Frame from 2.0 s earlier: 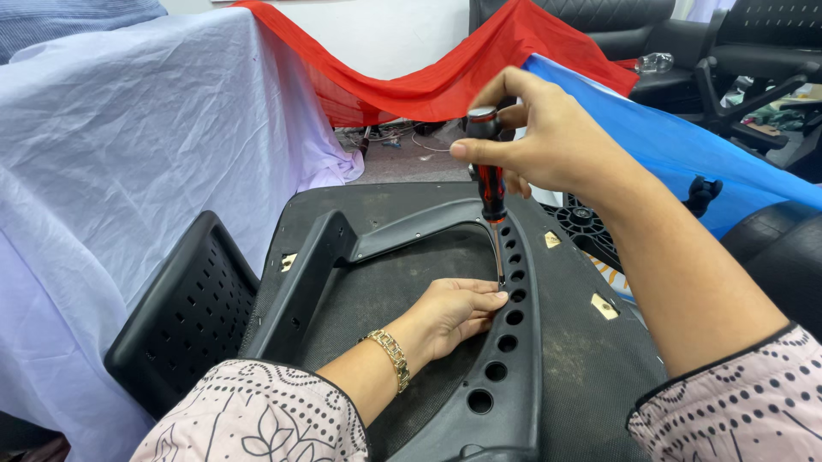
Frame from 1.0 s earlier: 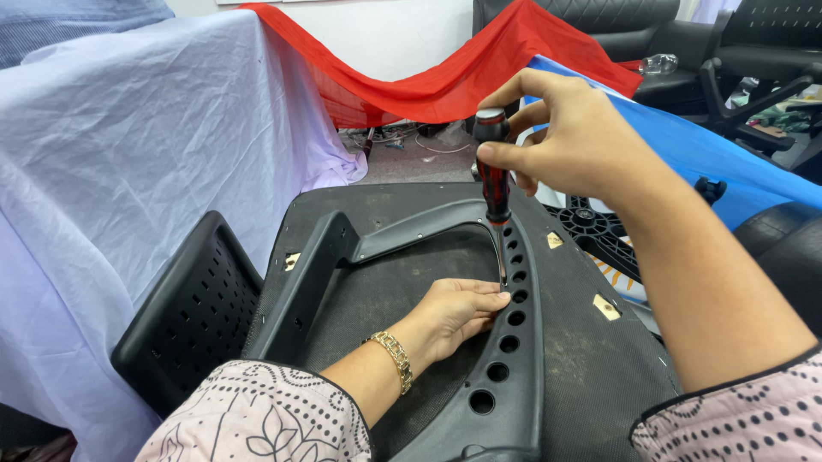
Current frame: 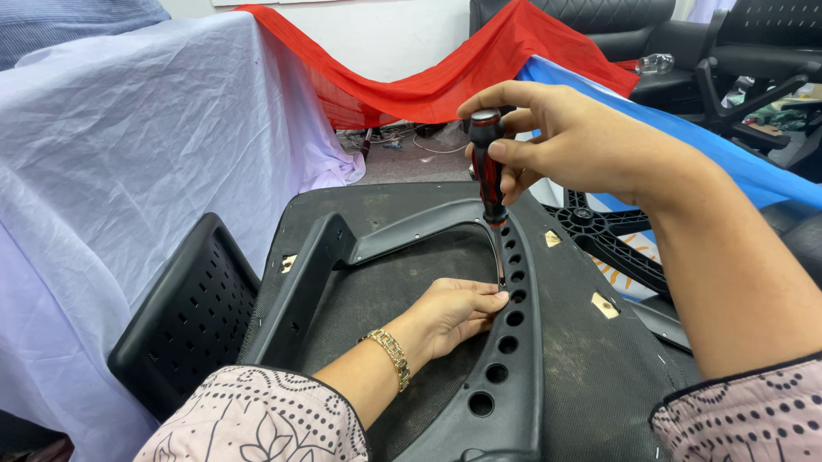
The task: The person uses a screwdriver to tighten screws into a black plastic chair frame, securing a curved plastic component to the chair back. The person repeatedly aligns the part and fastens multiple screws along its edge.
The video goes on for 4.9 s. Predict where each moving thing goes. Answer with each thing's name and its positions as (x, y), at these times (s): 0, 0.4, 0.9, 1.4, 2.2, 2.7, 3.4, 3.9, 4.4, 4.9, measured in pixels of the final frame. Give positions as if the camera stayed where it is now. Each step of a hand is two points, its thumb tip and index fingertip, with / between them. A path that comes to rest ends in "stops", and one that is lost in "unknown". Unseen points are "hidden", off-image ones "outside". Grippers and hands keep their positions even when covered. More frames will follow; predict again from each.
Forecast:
red and black screwdriver: (491, 195) (491, 195) (492, 192) (486, 195) (500, 189) (503, 188) (506, 186) (512, 188) (505, 186) (503, 188)
right hand: (483, 150)/(460, 120) (468, 157)/(489, 119) (481, 153)/(479, 110) (483, 151)/(471, 114) (481, 158)/(481, 99) (497, 157)/(499, 104) (515, 144)/(508, 97) (517, 152)/(493, 112) (497, 150)/(515, 115) (502, 145)/(495, 103)

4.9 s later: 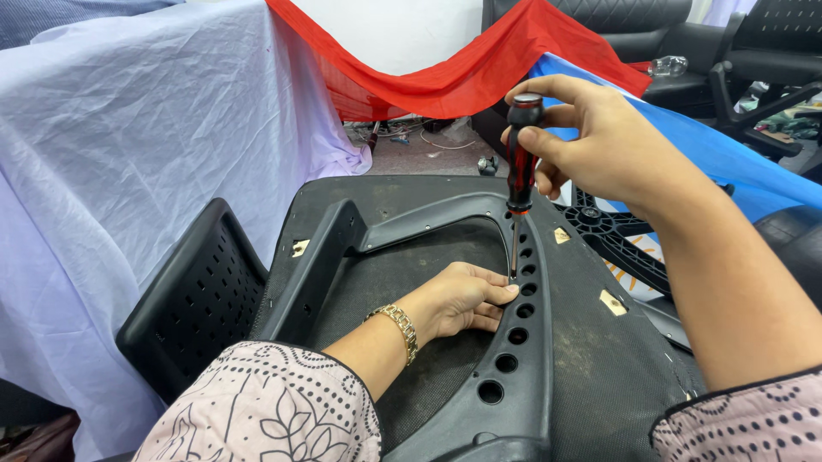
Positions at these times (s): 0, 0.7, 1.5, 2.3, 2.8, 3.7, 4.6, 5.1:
right hand: (521, 141)/(516, 100) (521, 132)/(538, 89) (506, 145)/(513, 92) (506, 142)/(521, 104) (500, 136)/(492, 95) (518, 139)/(500, 96) (503, 147)/(524, 108) (527, 139)/(517, 104)

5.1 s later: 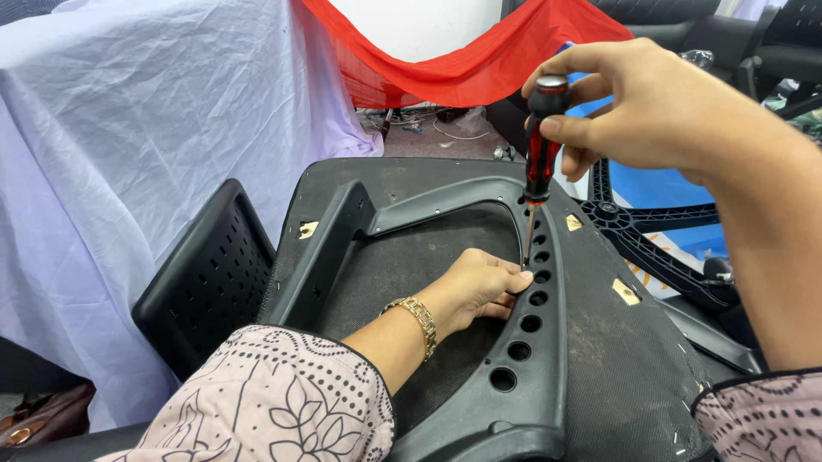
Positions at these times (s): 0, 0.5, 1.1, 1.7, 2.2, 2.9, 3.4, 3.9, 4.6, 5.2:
red and black screwdriver: (539, 172) (531, 169) (525, 166) (520, 164) (512, 172) (519, 169) (508, 171) (524, 162) (586, 286) (566, 297)
left hand: (529, 275)/(526, 276) (531, 274)/(527, 274) (534, 272)/(530, 272) (532, 272)/(524, 267) (534, 272)/(523, 265) (534, 271)/(527, 268) (531, 272)/(529, 281) (530, 268)/(527, 270) (496, 353)/(493, 349) (506, 354)/(471, 371)
right hand: (554, 131)/(543, 94) (536, 128)/(559, 90) (547, 123)/(539, 90) (517, 124)/(524, 87) (518, 129)/(506, 98) (523, 131)/(523, 85) (508, 142)/(505, 93) (540, 100)/(553, 52) (570, 226)/(569, 209) (550, 211)/(555, 189)

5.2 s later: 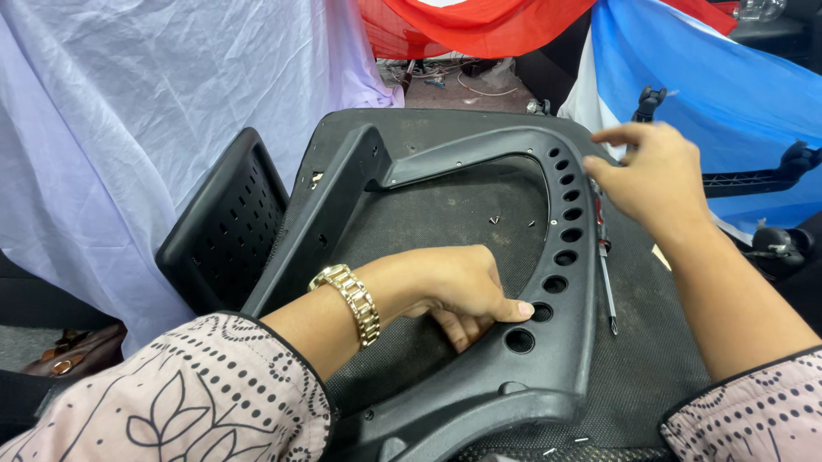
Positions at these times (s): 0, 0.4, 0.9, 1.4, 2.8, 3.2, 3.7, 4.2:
black plastic armrest frame with holes: (573, 259) (572, 275) (576, 278) (575, 280) (544, 301) (547, 274) (547, 253) (569, 181)
small metal screw: (493, 219) (493, 219) (492, 218) (495, 214) (504, 218) (534, 194) hidden hidden
left hand: (528, 310)/(489, 325) (536, 314)/(495, 330) (528, 321)/(484, 335) (532, 296)/(513, 302) (482, 302)/(488, 319) (501, 318)/(489, 318) (496, 299)/(492, 301) (541, 226)/(542, 226)
right hand: (586, 166)/(595, 142) (500, 223)/(499, 201) (497, 225)/(496, 213) (499, 216)/(499, 206) (506, 220)/(502, 210) (539, 194)/(533, 187) (633, 180)/(617, 158) (603, 184)/(609, 238)

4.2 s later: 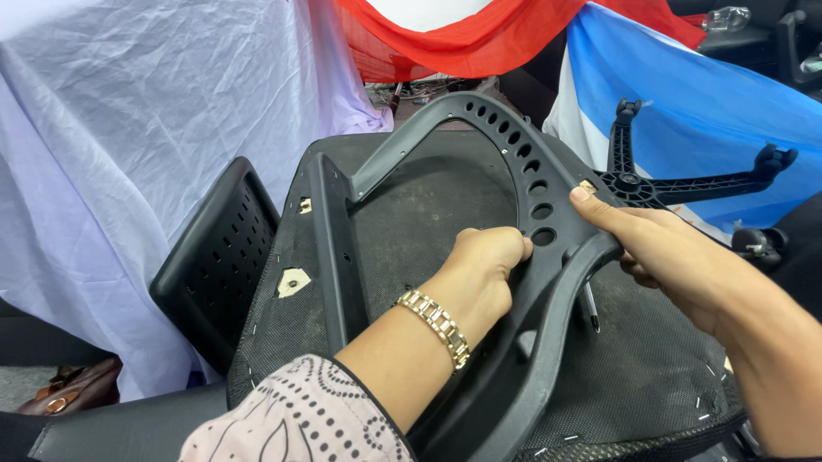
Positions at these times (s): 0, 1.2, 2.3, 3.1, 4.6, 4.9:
red and black screwdriver: (590, 302) (590, 302) (590, 302) hidden (617, 154) (620, 195)
black plastic armrest frame with holes: (550, 199) (560, 201) (557, 202) (491, 180) (469, 204) (469, 198)
left hand: (526, 243)/(528, 242) (522, 263)/(546, 227) (461, 264)/(428, 231) (349, 220)/(315, 265) (404, 203)/(409, 152) (365, 200)/(368, 157)
right hand: (580, 200)/(592, 251) (587, 232)/(576, 238) (586, 233)/(564, 234) (509, 201)/(511, 216) (580, 174)/(623, 192) (583, 249)/(660, 223)

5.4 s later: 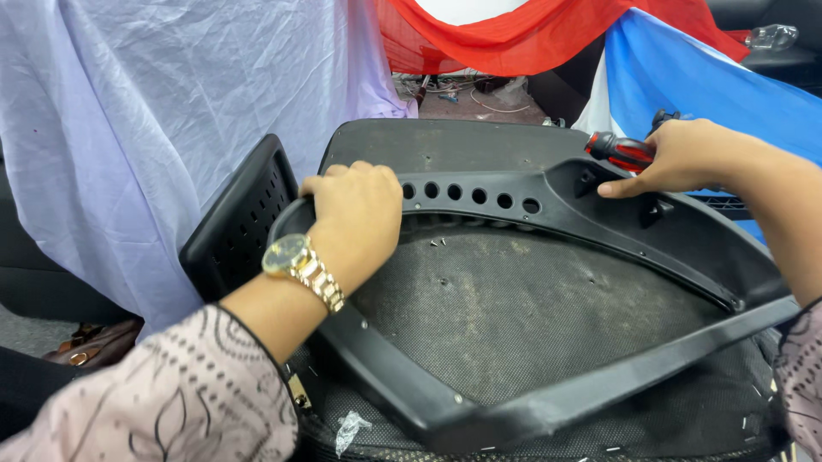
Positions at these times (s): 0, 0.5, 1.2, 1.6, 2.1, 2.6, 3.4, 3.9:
red and black screwdriver: (640, 157) (740, 54) (559, 251) (569, 280) stops
black plastic armrest frame with holes: (488, 195) (475, 206) (462, 203) (469, 223) (520, 214) (520, 214) (453, 221) (452, 220)
left hand: (376, 208)/(366, 187) (377, 268)/(361, 247) (410, 115)/(403, 110) (509, 202)/(466, 191) (495, 172)/(509, 196) (481, 223)/(491, 233) (476, 226)/(483, 234) (468, 225)/(481, 237)
right hand: (605, 199)/(660, 172) (656, 71)/(702, 59) (552, 286)/(547, 238) (521, 249)/(520, 252) (512, 245)/(520, 223) (585, 167)/(568, 150) (541, 188)/(518, 207) (531, 192)/(528, 199)

